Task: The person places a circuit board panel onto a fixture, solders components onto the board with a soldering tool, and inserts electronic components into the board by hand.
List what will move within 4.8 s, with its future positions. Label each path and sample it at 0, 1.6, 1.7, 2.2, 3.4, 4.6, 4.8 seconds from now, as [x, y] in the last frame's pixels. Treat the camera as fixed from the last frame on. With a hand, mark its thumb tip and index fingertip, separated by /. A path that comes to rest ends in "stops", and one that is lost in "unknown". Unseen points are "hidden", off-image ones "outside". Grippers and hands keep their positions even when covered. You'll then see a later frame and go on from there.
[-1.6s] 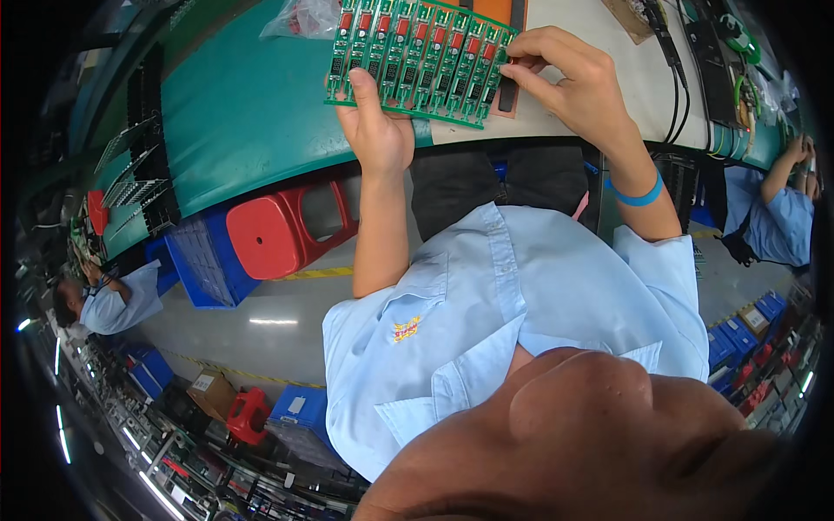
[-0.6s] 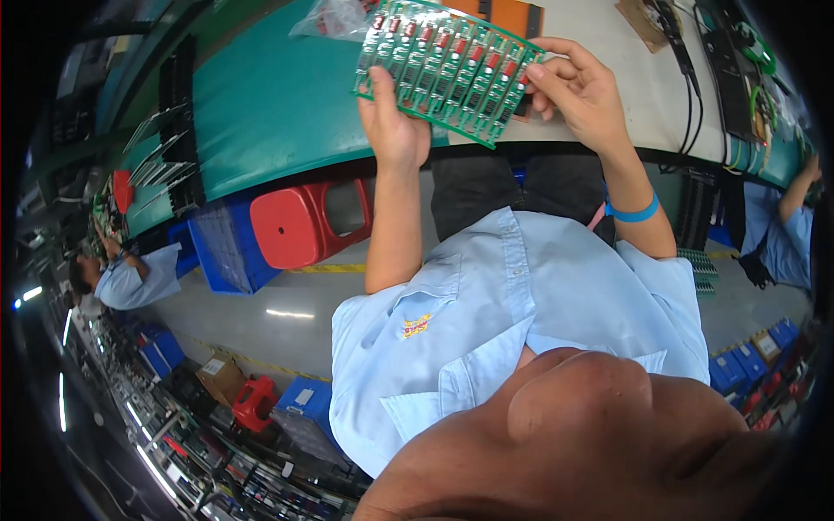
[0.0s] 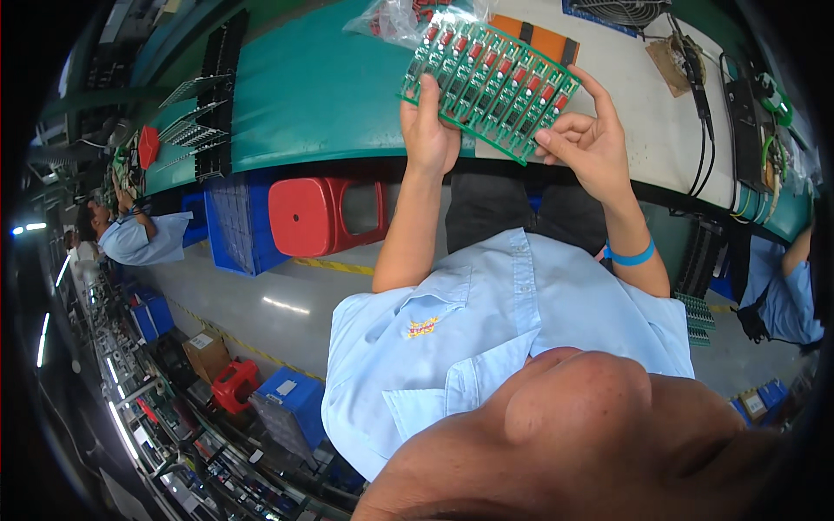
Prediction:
green circuit board panel with red capacitors: [490, 87] [586, 76] [587, 79] [600, 88] stops
green circuit board panel: hidden outside outside hidden [178, 58] [185, 51] [185, 48]
left hand: [419, 80]/[441, 58] outside outside outside [220, 23]/[224, 20] [221, 17]/[216, 23] [219, 18]/[212, 26]
right hand: [544, 139]/[566, 74] [627, 141]/[658, 91] [630, 146]/[663, 94] [636, 148]/[675, 100] stops

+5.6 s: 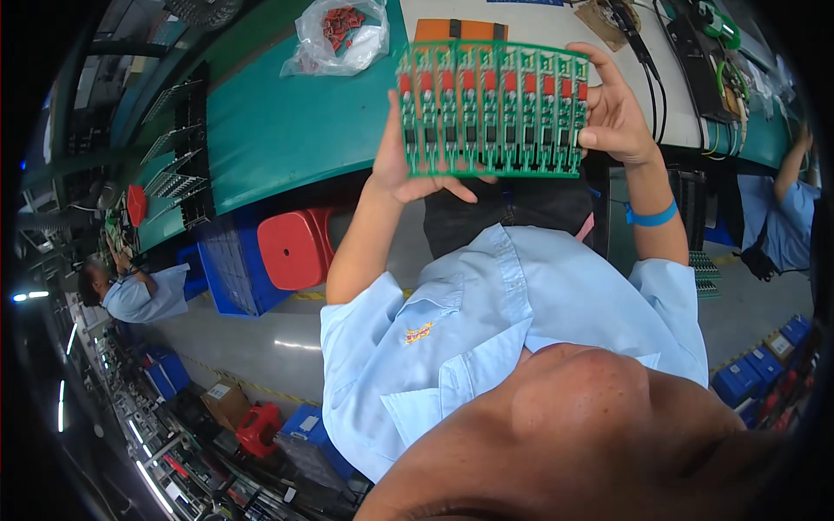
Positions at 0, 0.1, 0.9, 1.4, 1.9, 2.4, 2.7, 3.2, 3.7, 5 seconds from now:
green circuit board panel with red capacitors: [493, 111] [479, 157] [413, 197] [352, 205] [342, 195] [350, 168] [352, 161] [375, 149] [444, 131] [468, 134]
orange fixture plate: [460, 46] [460, 46] [460, 46] [460, 46] [446, 75] [451, 79] [496, 114] [553, 57] [488, 102] [509, 107]
left hand: [394, 93]/[472, 108] [410, 100]/[500, 120] [318, 205]/[435, 151] [295, 230]/[378, 140] [290, 243]/[327, 140] [293, 218]/[331, 113] [307, 207]/[336, 106] [341, 185]/[367, 86] [425, 165]/[452, 92] [463, 170]/[474, 88]
right hand: [574, 133]/[567, 44] [571, 160]/[541, 67] [526, 192]/[501, 165] [452, 297]/[418, 194] [402, 125]/[405, 66] [454, 127]/[436, 88] [509, 164]/[494, 113] [598, 90]/[584, 63] [504, 96]/[499, 56] [511, 106]/[506, 53]

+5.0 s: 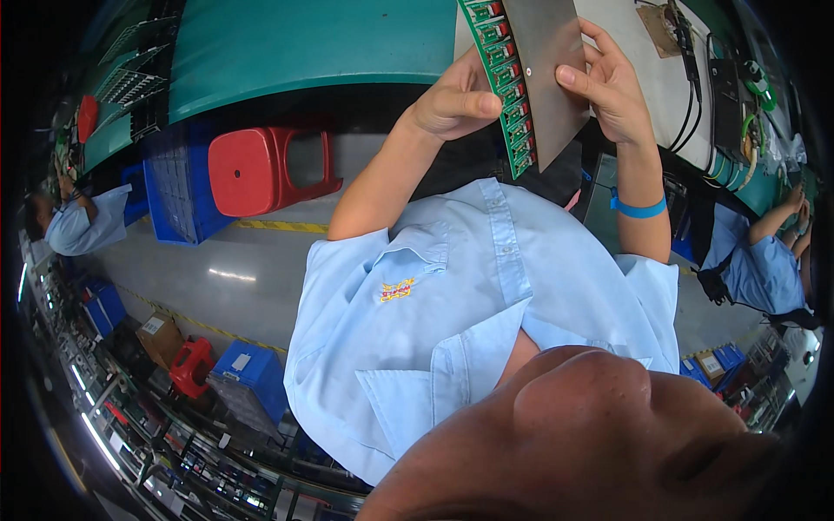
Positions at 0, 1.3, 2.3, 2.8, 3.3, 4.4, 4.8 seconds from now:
green circuit board panel with red capacitors: [506, 85] [577, 30] [554, 55] [560, 29] [566, 43] [543, 37] [546, 34]
orange fixture plate: [549, 72] [595, 51] [522, 108] [514, 85] [518, 110] stops
black soldering gun: [683, 36] [683, 36] [683, 36] [683, 36] [706, 98] [678, 119] [669, 118]
left hand: [493, 121]/[524, 40] [556, 56]/outside [524, 64]/[535, 11] [518, 41]/outside [593, 64]/[610, 28] [581, 58]/[588, 23] [581, 61]/[589, 21]
right hand: [555, 72]/[561, 20] [626, 71]/[663, 55] [548, 126]/[561, 105] [564, 97]/[578, 65] [695, 95]/[686, 78] [632, 142]/[649, 114] [624, 140]/[639, 112]

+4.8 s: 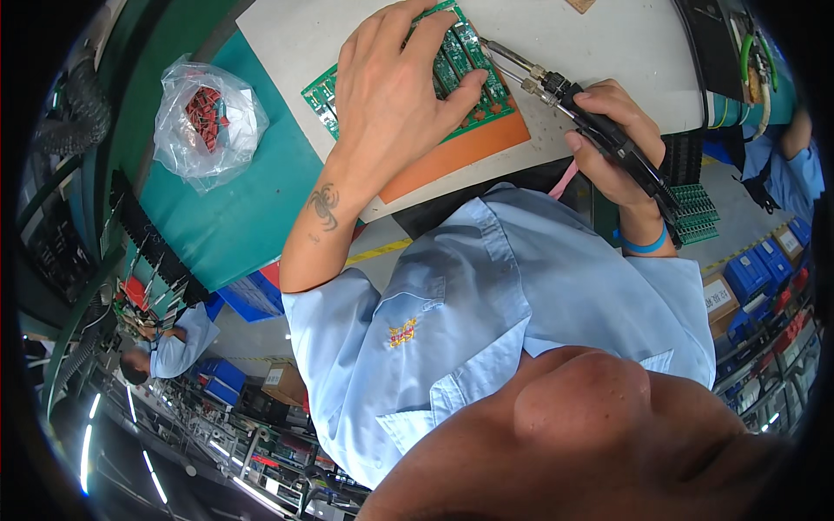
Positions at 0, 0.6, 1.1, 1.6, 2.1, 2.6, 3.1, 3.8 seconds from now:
black soldering gun: [599, 126] [597, 126] [652, 86] [585, 142] [573, 132] [574, 134] [564, 146] [546, 139]
left hand: [474, 74]/[452, 18] [472, 73]/[449, 16] [468, 74]/[447, 16] [451, 73]/[430, 17] [452, 77]/[429, 23] [449, 76]/[425, 24] [435, 77]/[415, 25] [435, 80]/[414, 32]
right hand: [569, 139]/[572, 101] [569, 136]/[570, 99] [604, 95]/[638, 56] [561, 148]/[564, 110] [553, 142]/[552, 105] [556, 141]/[556, 103] [548, 149]/[546, 111] [539, 143]/[531, 106]

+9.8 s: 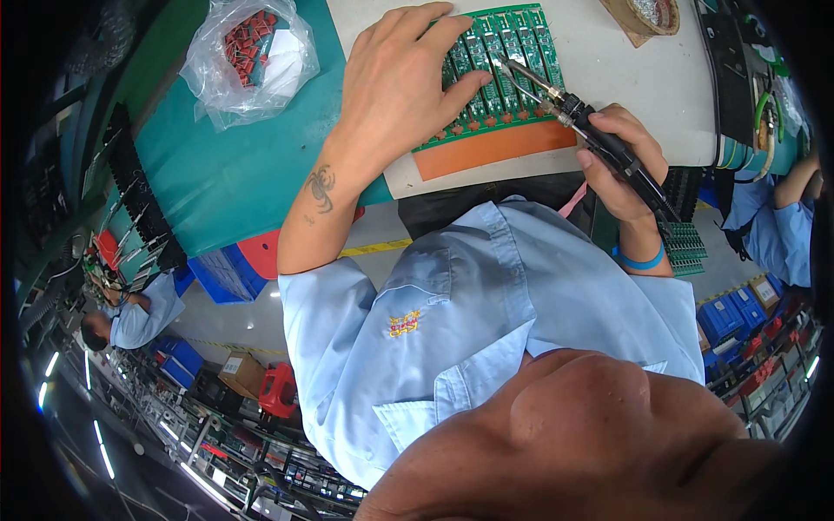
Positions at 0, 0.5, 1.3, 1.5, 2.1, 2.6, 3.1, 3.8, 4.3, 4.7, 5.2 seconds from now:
black soldering gun: [606, 145] [600, 145] [595, 141] [590, 140] [593, 140] [683, 102] [585, 143] [580, 141] [577, 140] [577, 139] [689, 117]
left hand: [475, 73]/[470, 19] [471, 71]/[465, 17] [464, 70]/[456, 23] [463, 69]/[458, 21] [463, 69]/[458, 17] [462, 69]/[456, 29] [459, 76]/[450, 16] [454, 79]/[447, 27] unknown
right hand: [579, 156]/[585, 118] [571, 157]/[575, 120] [565, 152]/[567, 114] [562, 149]/[565, 111] [566, 148]/[570, 113] [653, 101]/[685, 80] [560, 158]/[563, 118] unknown

